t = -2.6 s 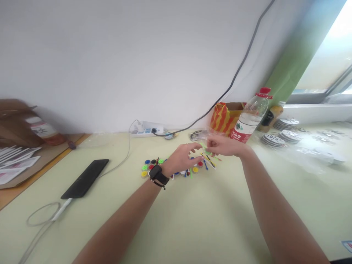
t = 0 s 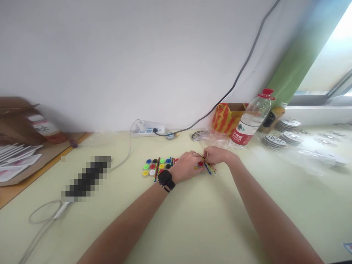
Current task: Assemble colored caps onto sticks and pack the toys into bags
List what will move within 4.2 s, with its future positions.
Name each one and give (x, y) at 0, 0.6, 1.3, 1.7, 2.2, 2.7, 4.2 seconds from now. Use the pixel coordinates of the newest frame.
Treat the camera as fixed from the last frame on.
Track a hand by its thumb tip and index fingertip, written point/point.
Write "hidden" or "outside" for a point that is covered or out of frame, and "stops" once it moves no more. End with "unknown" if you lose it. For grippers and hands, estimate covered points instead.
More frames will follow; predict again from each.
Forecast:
left hand: (206, 170)/(205, 166) (189, 145)/(189, 140) (145, 161)/(147, 156) (147, 162)/(149, 157) (152, 165)/(152, 155) (168, 169)/(170, 156) (168, 172)/(170, 157)
right hand: (208, 164)/(206, 161) (206, 160)/(204, 157) (209, 162)/(207, 163) (209, 162)/(207, 163) (207, 164)/(204, 159) (192, 168)/(191, 156) (180, 172)/(179, 160)

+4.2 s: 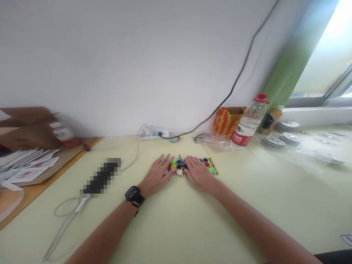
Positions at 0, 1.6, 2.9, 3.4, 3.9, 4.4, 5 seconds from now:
right hand: (185, 171)/(184, 160) (221, 153)/(224, 162) (236, 148)/(224, 148) (221, 153)/(219, 155) (214, 165)/(212, 166) (215, 166)/(213, 167) (216, 162)/(215, 163)

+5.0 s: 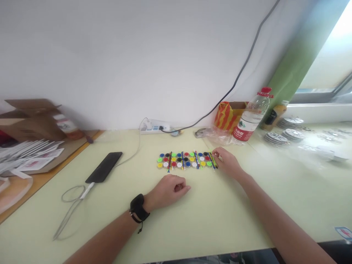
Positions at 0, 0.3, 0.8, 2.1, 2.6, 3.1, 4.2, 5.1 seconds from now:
green plastic stick: hidden (216, 159) (191, 173) (188, 171) (187, 171) (189, 180) stops
green round cap: (209, 164) (209, 164) hidden (207, 163) (188, 181) stops
left hand: (188, 187)/(177, 192) (188, 184)/(181, 190) (186, 175)/(187, 165) (181, 170)/(181, 169) (183, 172)/(181, 171) (187, 180)/(186, 181) (182, 179)/(186, 169) (180, 173)/(183, 174)
right hand: (215, 156)/(214, 157) (215, 153)/(215, 154) (192, 176)/(195, 171) (205, 164)/(206, 165) (191, 175)/(192, 172) (192, 182)/(196, 183) (197, 174)/(198, 178) (220, 157)/(220, 160)

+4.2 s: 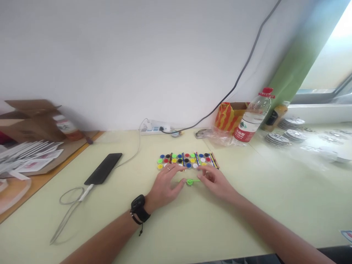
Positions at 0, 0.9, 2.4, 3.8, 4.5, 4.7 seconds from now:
red plastic stick: hidden hidden (202, 157) (180, 173) (182, 169) (181, 169)
left hand: (183, 180)/(187, 170) (181, 175)/(184, 175) (182, 174)/(185, 172) (182, 171)/(176, 168) (185, 171)/(185, 172) (182, 169)/(184, 169)
right hand: (198, 176)/(199, 180) (221, 158)/(221, 161) (208, 161)/(209, 166) (232, 163)/(232, 164) (212, 162)/(209, 163) (212, 160)/(211, 161)

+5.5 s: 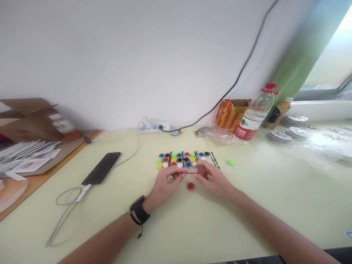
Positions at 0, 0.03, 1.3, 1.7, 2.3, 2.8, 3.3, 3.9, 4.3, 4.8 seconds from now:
red plastic stick: (190, 173) (190, 174) (189, 181) stops
left hand: (185, 174)/(188, 172) (186, 174)/(189, 173) (190, 186)/(193, 184) (190, 183)/(192, 184) (190, 188)/(191, 180) (179, 171)/(182, 169) (176, 167)/(178, 165) stops
right hand: (195, 176)/(195, 172) (195, 176)/(195, 174) (199, 184)/(196, 184) (197, 183)/(195, 184) (198, 181)/(194, 176) (209, 164)/(219, 182) (218, 159)/(217, 161) (215, 159)/(213, 161) (218, 156)/(216, 158) (216, 158)/(212, 159)

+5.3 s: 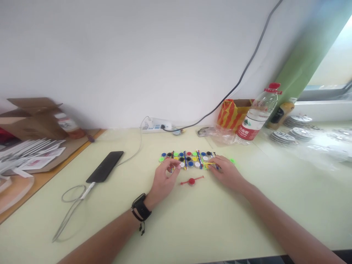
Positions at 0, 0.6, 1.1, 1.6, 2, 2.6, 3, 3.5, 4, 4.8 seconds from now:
red plastic stick: (191, 180) (191, 180) (209, 179) (223, 177) (233, 162) (236, 164) stops
red round cap: (191, 181) (191, 181) (208, 174) (223, 168) (234, 164) stops
yellow plastic stick: (212, 164) (194, 168) (192, 179) (228, 182) (234, 161) (192, 182) (193, 183) (191, 175) (193, 178) (193, 181)
yellow round cap: (207, 166) (189, 169) (181, 167) (188, 177) (191, 185) (193, 182) stops
left hand: (179, 166)/(181, 165) (189, 178)/(189, 170) (184, 171)/(182, 166) (191, 182)/(190, 176) (193, 190)/(196, 184) (191, 184)/(193, 182) (191, 186)/(194, 185) (187, 176)/(187, 176) (188, 182)/(195, 179) (190, 190)/(195, 185)
right hand: (211, 166)/(208, 166) (194, 170)/(192, 171) (195, 181)/(192, 182) (233, 182)/(230, 183) (231, 163)/(232, 162) (198, 186)/(199, 184) (195, 187)/(194, 186) (196, 175)/(197, 175) (194, 178)/(198, 176) (199, 176)/(197, 174)

